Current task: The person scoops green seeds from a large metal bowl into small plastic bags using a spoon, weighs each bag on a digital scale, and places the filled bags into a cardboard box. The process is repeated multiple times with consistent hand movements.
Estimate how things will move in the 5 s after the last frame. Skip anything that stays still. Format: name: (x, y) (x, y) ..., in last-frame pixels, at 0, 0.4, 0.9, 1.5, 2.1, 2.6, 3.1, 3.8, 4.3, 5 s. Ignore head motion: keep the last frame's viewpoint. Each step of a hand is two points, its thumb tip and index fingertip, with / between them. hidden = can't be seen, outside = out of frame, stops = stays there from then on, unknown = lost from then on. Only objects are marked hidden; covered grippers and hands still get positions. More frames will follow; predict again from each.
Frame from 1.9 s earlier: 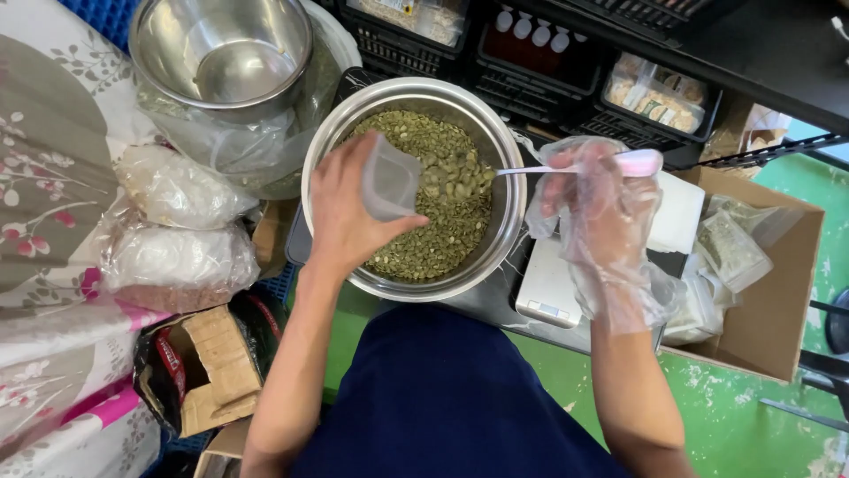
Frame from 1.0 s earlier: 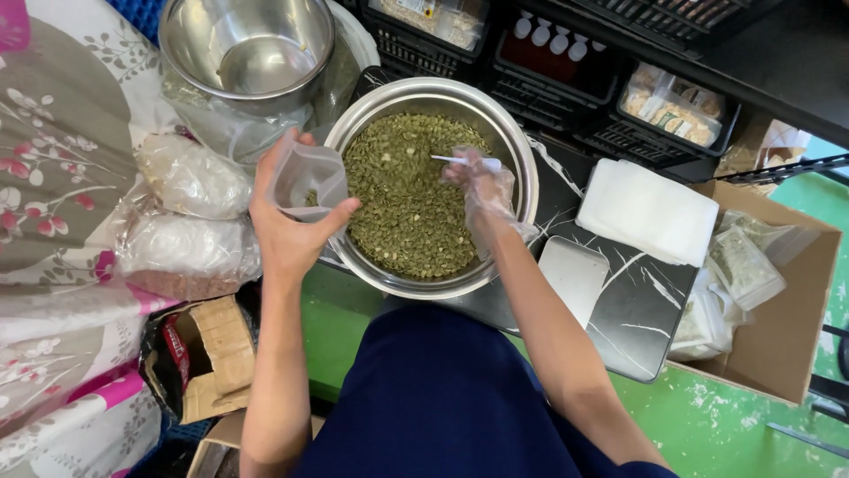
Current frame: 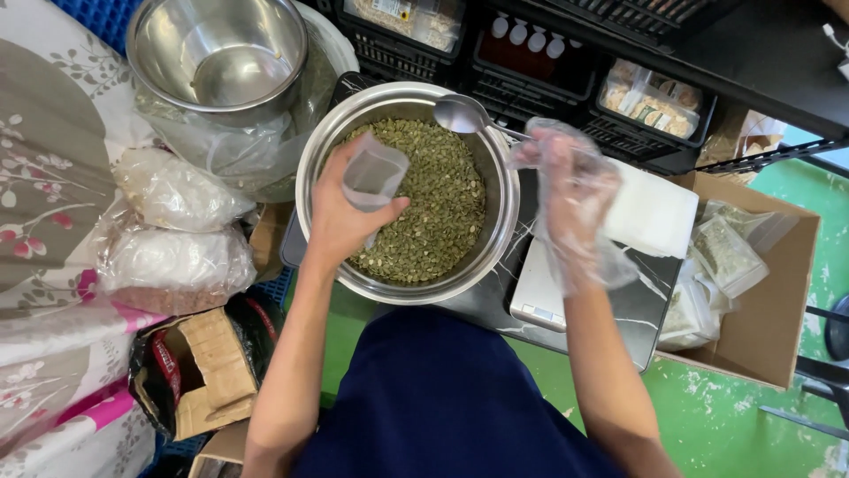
metal spoon: (501, 130) (431, 177) (503, 158) (497, 144) (453, 187) (462, 191) (442, 193) (529, 147) (521, 137) (487, 169)
small frosted zip pouch: (373, 178) (292, 188) (353, 178) (361, 183) (305, 182) (415, 178) (343, 181) (383, 176) (379, 178) (351, 175)
left hand: (410, 205)/(368, 137) (338, 210)/(270, 138) (378, 211)/(340, 141) (405, 199)/(365, 144) (342, 207)/(293, 144) (435, 211)/(410, 141) (384, 200)/(341, 137) (419, 206)/(373, 134) (416, 203)/(372, 141) (383, 206)/(336, 134)
right hand: (558, 136)/(537, 136) (450, 163)/(441, 169) (558, 134)/(538, 150) (538, 145)/(522, 142) (490, 182)/(482, 175) (524, 178)/(518, 177) (461, 185)/(448, 186) (590, 127)/(569, 152) (574, 131)/(549, 145) (557, 145)/(528, 166)

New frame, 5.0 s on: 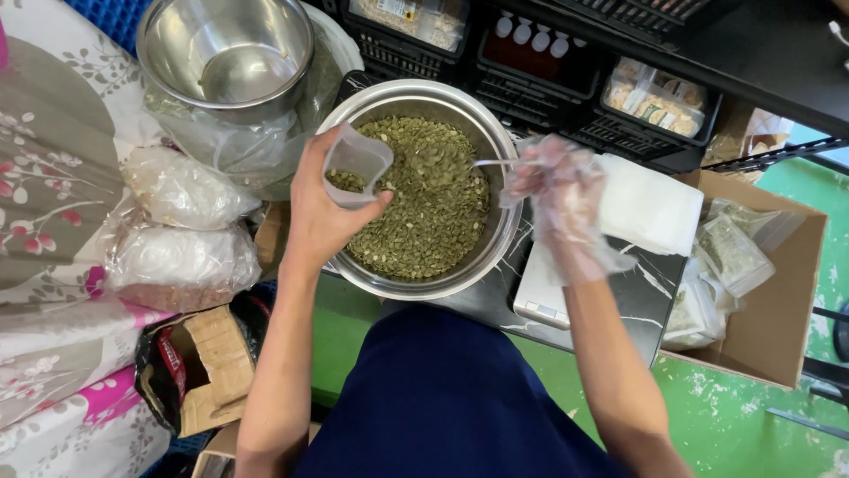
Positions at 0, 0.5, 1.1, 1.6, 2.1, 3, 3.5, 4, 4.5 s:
metal spoon: (491, 162) (470, 172) (470, 221) (486, 234) (486, 234) (486, 234) (486, 234) (459, 217) (473, 194)
small frosted zip pouch: (356, 167) (417, 169) (377, 168) (617, 293) (608, 295) (608, 295) (596, 293) (426, 271) (353, 210)
left hand: (387, 199)/(341, 126) (445, 201)/(409, 134) (409, 197)/(370, 126) (637, 340)/(633, 243) (610, 363)/(601, 247) (583, 346)/(566, 242) (600, 311)/(601, 256) (478, 281)/(406, 208) (402, 230)/(335, 162)
right hand: (560, 136)/(531, 158) (521, 156)/(503, 178) (477, 216)/(481, 211) (676, 298)/(664, 284) (696, 320)/(681, 309) (730, 322)/(724, 300) (703, 307)/(703, 282) (493, 215)/(474, 212) (515, 185)/(489, 192)

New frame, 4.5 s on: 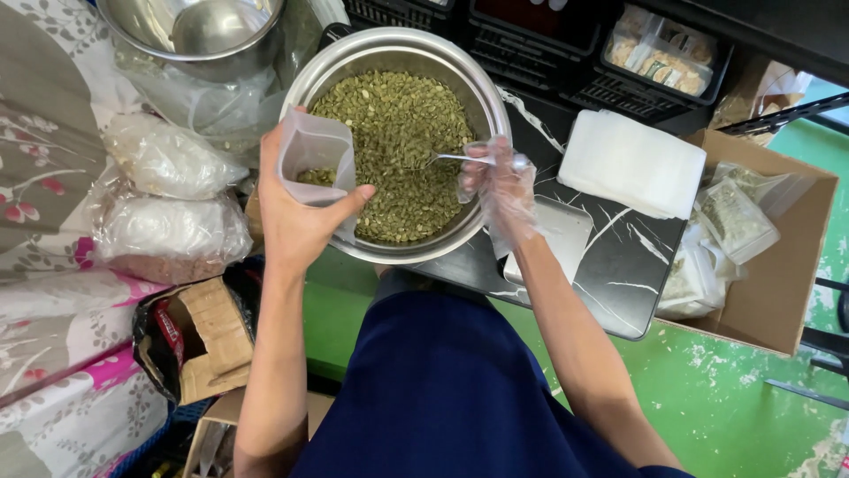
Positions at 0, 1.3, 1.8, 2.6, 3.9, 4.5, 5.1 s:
metal spoon: (458, 157) (442, 163) (473, 134) (461, 200) stops
small frosted zip pouch: (317, 165) (329, 141) (356, 145) (410, 173) (576, 258) stops
left hand: (371, 188)/(297, 114) (370, 163)/(310, 87) (391, 169)/(346, 99) (462, 216)/(424, 119) (531, 290)/(545, 210) (539, 288)/(554, 212) (572, 236)/(602, 217)
right hand: (498, 143)/(472, 152) (469, 139)/(448, 154) (556, 128)/(504, 120) (492, 175)/(489, 150) (673, 288)/(669, 261) (672, 289)/(663, 260) (558, 294)/(582, 291)

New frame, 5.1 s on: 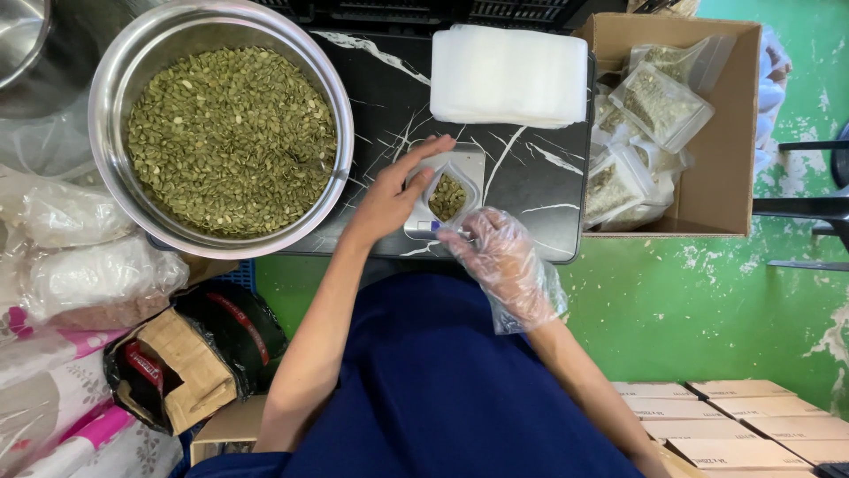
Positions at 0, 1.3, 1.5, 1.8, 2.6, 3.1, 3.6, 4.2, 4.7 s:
small frosted zip pouch: (448, 197) (456, 211) (449, 222) (458, 217) (482, 166) (442, 109) (463, 142) (464, 182) (455, 180)
left hand: (430, 173)/(451, 143) (463, 216)/(426, 159) (447, 197)/(437, 181) (430, 186)/(430, 182) (465, 240)/(472, 198) (471, 226)/(460, 162) (458, 178)/(444, 131) (443, 218)/(428, 138) (405, 196)/(385, 135)
right hand: (435, 238)/(463, 228) (518, 176)/(540, 209) (575, 181)/(547, 176) (540, 182)/(494, 190) (514, 167)/(572, 104) (462, 204)/(480, 138) (491, 172)/(510, 156) (477, 204)/(505, 155) (515, 202)/(553, 152)

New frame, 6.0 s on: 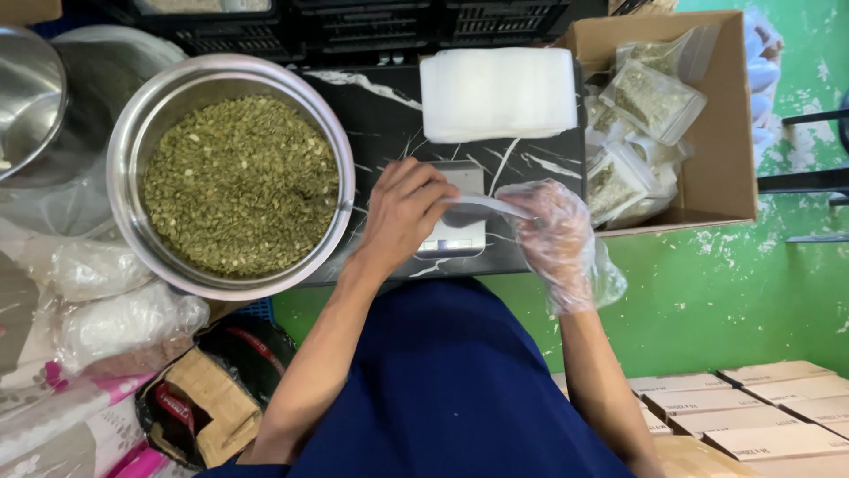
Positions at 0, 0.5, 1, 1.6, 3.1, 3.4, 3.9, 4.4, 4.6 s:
small frosted zip pouch: (475, 208) (611, 191) (711, 135) (614, 173) stops
small frosted zip pouch: hidden hidden hidden (494, 86) (366, 169) (369, 172) (357, 195) (389, 184) (385, 165)
left hand: (449, 194)/(454, 193) (620, 169)/(638, 162) (725, 186)/(722, 135) (514, 136)/(506, 64) (293, 205)/(276, 176) (338, 245)/(334, 244) (368, 285)/(343, 286) (350, 257)/(343, 268) (352, 248)/(344, 266)
right hand: (506, 206)/(500, 200) (644, 173)/(639, 180) (798, 136)/(783, 129) (736, 212)/(744, 217) (421, 189)/(429, 172) (399, 161)/(423, 132) (357, 270)/(374, 268) (354, 247)/(375, 259) (367, 238)/(386, 254)

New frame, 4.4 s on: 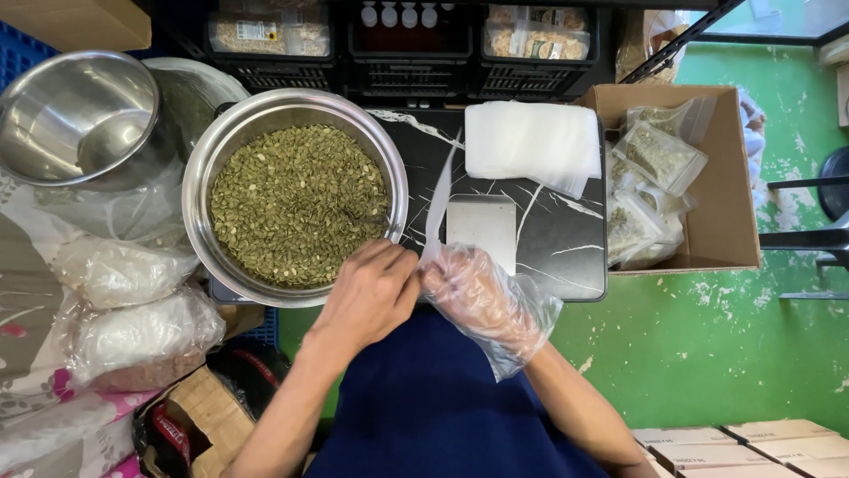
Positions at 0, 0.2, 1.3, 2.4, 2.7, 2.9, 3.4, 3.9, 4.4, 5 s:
metal spoon: (377, 219) (377, 219) (377, 219) (377, 219) (377, 219) (377, 219) (377, 219) (377, 219) (360, 213) (330, 167)
small frosted zip pouch: (438, 212) (436, 195) (434, 190) (421, 215) (428, 220) (421, 214) (385, 331) (321, 308) (205, 276) (176, 259)
left hand: (416, 271)/(408, 281) (420, 263)/(409, 279) (395, 223)/(426, 202) (351, 206)/(346, 205) (365, 224)/(356, 230) (348, 221)/(342, 222) (413, 358)/(432, 279) (335, 337)/(335, 253) (214, 295)/(139, 222) (179, 270)/(109, 200)
right hand: (409, 265)/(427, 278) (421, 258)/(437, 274) (461, 230)/(457, 227) (469, 226)/(467, 250) (477, 222)/(467, 246) (484, 228)/(469, 246) (415, 284)/(426, 303) (392, 254)/(400, 232) (375, 195)/(368, 210) (339, 157)/(335, 169)

